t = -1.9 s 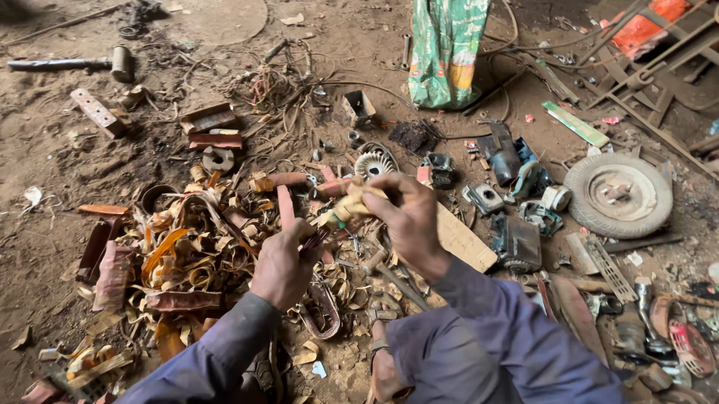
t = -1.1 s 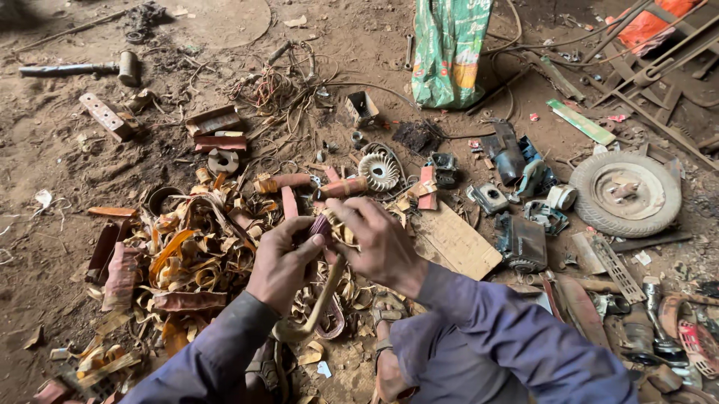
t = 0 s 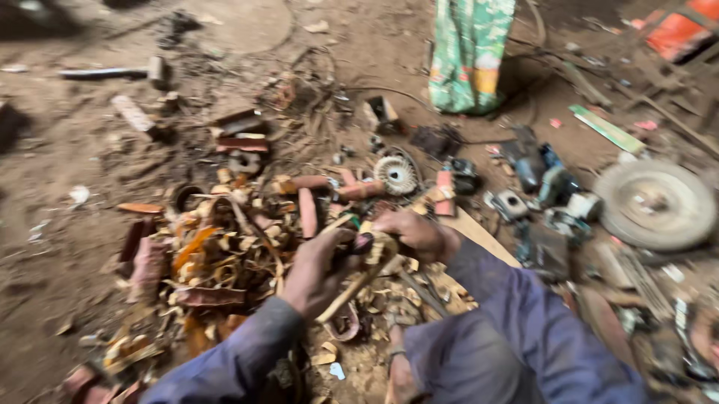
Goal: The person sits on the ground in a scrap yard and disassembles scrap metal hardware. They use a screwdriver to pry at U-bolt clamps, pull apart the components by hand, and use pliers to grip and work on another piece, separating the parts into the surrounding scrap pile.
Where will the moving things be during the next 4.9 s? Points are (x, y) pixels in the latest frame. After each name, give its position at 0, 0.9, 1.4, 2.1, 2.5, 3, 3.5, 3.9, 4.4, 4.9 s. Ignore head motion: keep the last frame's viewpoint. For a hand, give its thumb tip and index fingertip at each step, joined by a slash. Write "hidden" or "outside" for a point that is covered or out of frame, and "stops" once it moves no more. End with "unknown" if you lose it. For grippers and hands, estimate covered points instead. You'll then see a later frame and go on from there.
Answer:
tape-wrapped copper wire coil: (351, 273) (336, 277) (351, 270) (342, 286) (345, 286) (341, 274) (365, 265) (338, 278) (340, 279) (346, 266)
crumpled tan insulation tape strip: (382, 239) (359, 239) (387, 202) (369, 243) (361, 235) (394, 211) (364, 224) (365, 238) (371, 232) (367, 236)
left hand: (358, 261)/(356, 234) (338, 230)/(344, 223) (359, 261)/(358, 251) (355, 255)/(351, 240) (338, 237)/(346, 244) (348, 249)/(341, 224) (363, 267)/(357, 227) (336, 242)/(336, 241) (338, 238)/(342, 233) (348, 249)/(340, 238)
right hand: (376, 236)/(364, 238) (356, 271)/(351, 215) (375, 211)/(371, 197) (363, 214)/(353, 230) (350, 257)/(341, 207) (404, 200)/(388, 192) (363, 206)/(354, 209) (360, 224)/(345, 208) (360, 234)/(353, 210) (359, 210)/(345, 208)

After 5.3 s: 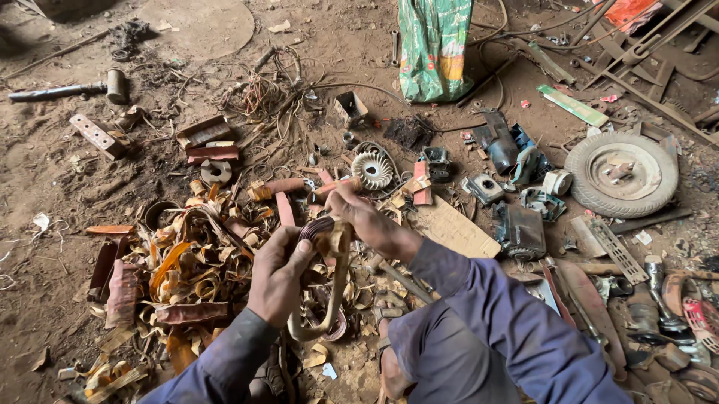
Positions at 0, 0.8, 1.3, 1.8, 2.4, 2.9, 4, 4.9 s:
tape-wrapped copper wire coil: (319, 278) (313, 252) (304, 264) (311, 277) (311, 281) (312, 270) (309, 285) (321, 278)
crumpled tan insulation tape strip: (336, 239) (327, 230) (331, 221) (357, 185) (333, 245) (316, 228) (330, 269) (327, 220)
left hand: (310, 244)/(316, 242) (318, 228)/(308, 212) (305, 235)/(297, 209) (302, 244)/(310, 238) (309, 240)/(314, 236) (286, 222)/(303, 238) (307, 236)/(318, 244) (304, 238)/(311, 233)
right hand: (336, 196)/(316, 209) (333, 218)/(319, 189) (339, 203)/(320, 199) (368, 166)/(354, 170) (322, 218)/(310, 221) (322, 236)/(310, 215) (323, 227)/(311, 210) (319, 224)/(308, 229)

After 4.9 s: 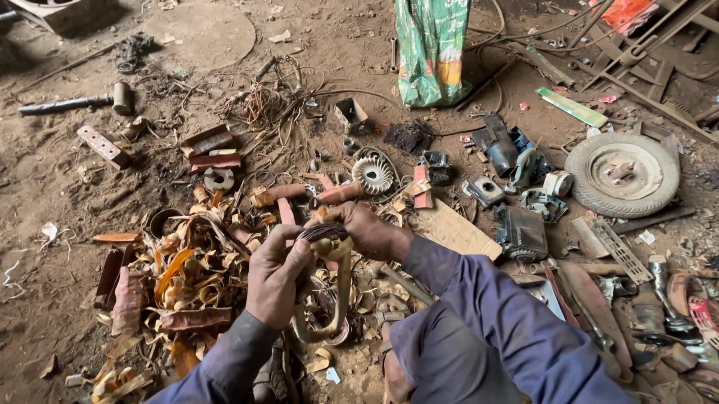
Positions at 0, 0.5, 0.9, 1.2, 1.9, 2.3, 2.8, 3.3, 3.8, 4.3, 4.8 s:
tape-wrapped copper wire coil: (321, 281) (315, 288) (309, 273) (326, 288) (310, 274) (313, 274) (326, 285) (310, 259) (303, 254) (294, 268) (306, 264)
crumpled tan insulation tape strip: (327, 224) (336, 251) (329, 231) (357, 232) (320, 235) (333, 237) (325, 216) (311, 245) (317, 237) (355, 179) (310, 243)
left hand: (304, 242)/(311, 237) (304, 239)/(313, 244) (288, 230)/(293, 244) (292, 244)/(301, 262) (266, 233)/(287, 243) (266, 226)/(288, 231) (276, 245)/(292, 264) (261, 229)/(284, 243) (256, 221)/(277, 239) (253, 231)/(266, 250) (249, 224)/(270, 238)
right hand: (319, 228)/(309, 233) (329, 206)/(312, 215) (327, 225)/(323, 224) (341, 221)/(334, 223) (345, 209)/(324, 203) (314, 231)/(308, 219) (316, 238)/(313, 230) (334, 201)/(309, 227) (311, 242)/(304, 205) (355, 168)/(356, 174) (319, 224)/(292, 228)

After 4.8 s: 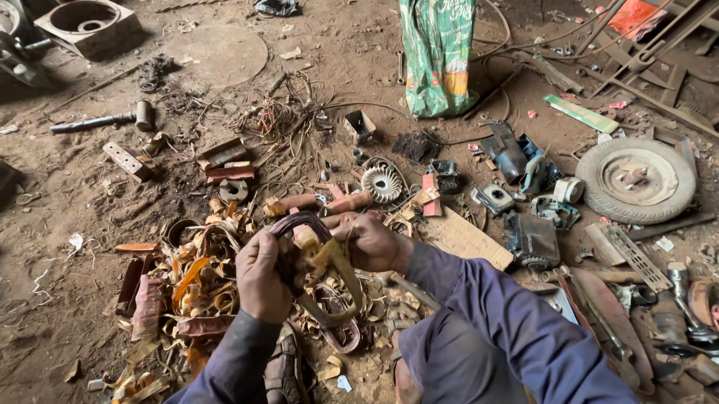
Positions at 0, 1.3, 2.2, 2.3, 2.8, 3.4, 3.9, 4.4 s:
tape-wrapped copper wire coil: (317, 269) (309, 265) (328, 277) (326, 275) (315, 270) (331, 282) (300, 269) (287, 269)
crumpled tan insulation tape strip: (320, 249) (335, 230) (333, 248) (326, 260) (326, 264) (341, 211) (468, 141) (382, 229)
left hand: (263, 231)/(282, 245) (276, 226)/(291, 241) (281, 232)/(306, 243) (279, 232)/(306, 239) (265, 228)/(288, 243) (276, 239)/(295, 260) (261, 233)/(272, 252) (255, 232)/(264, 253)
right hand: (329, 231)/(303, 234) (333, 229)/(326, 227) (342, 224)/(317, 233) (340, 217)/(319, 226) (331, 259)/(316, 240) (353, 195)/(343, 195) (484, 130)/(468, 123) (389, 233)/(391, 226)

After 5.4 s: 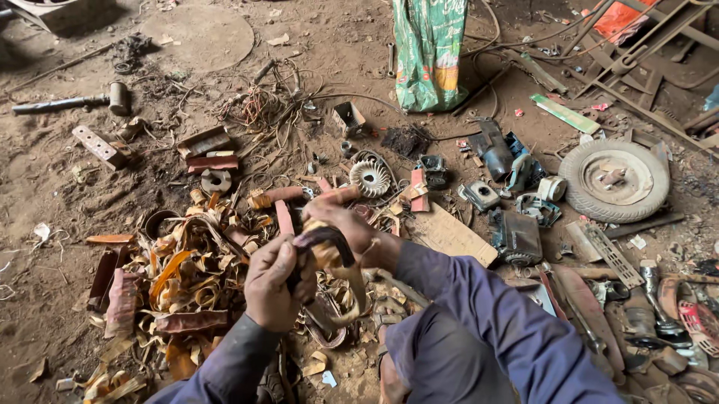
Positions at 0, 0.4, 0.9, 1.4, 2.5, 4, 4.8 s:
tape-wrapped copper wire coil: (328, 275) (307, 262) (326, 251) (310, 243) (325, 263) (313, 234) (319, 301)
crumpled tan insulation tape strip: (322, 241) (312, 257) (323, 243) (298, 250) (285, 261) (338, 244) (289, 221)
left hand: (283, 241)/(295, 261) (246, 224)/(266, 240) (346, 268)/(316, 232) (298, 259)/(290, 254) (309, 281)/(310, 269) (338, 276)/(303, 230) (302, 224)/(295, 215)
right hand: (310, 213)/(307, 222) (328, 257)/(308, 255) (347, 260)/(315, 239) (348, 261)/(329, 233) (343, 257)/(361, 260) (342, 229)/(348, 226) (346, 285)/(338, 286)

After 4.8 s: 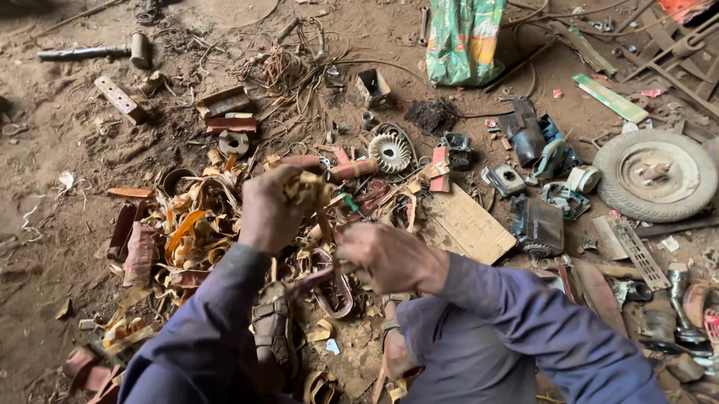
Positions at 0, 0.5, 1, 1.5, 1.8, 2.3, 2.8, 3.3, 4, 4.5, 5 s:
tape-wrapped copper wire coil: (328, 273) (314, 267) (325, 225) (323, 196) (327, 220) (317, 273) (315, 258) (317, 203) (313, 272) (310, 278) (334, 198)
crumpled tan insulation tape strip: (303, 189) (322, 242) (254, 188) (339, 212) (337, 223) (330, 236) (345, 226) (351, 221) (327, 226) (341, 251) (361, 209)
left hand: (316, 192)/(310, 183) (323, 254)/(331, 217) (284, 191)/(280, 192) (355, 224)/(343, 210) (338, 229)/(327, 230) (333, 242)/(336, 238) (328, 215)/(335, 204) (370, 241)/(343, 198) (324, 238)/(319, 237) (318, 255)/(347, 216) (329, 218)/(311, 198)
right hand: (357, 259)/(348, 259) (355, 254)/(340, 245) (364, 224)/(360, 228) (360, 209)/(355, 198) (365, 211)/(367, 221) (362, 248)/(358, 250) (360, 242)/(348, 238) (354, 206)/(342, 203) (358, 243)/(355, 251) (359, 248)/(331, 235) (366, 210)/(354, 203)

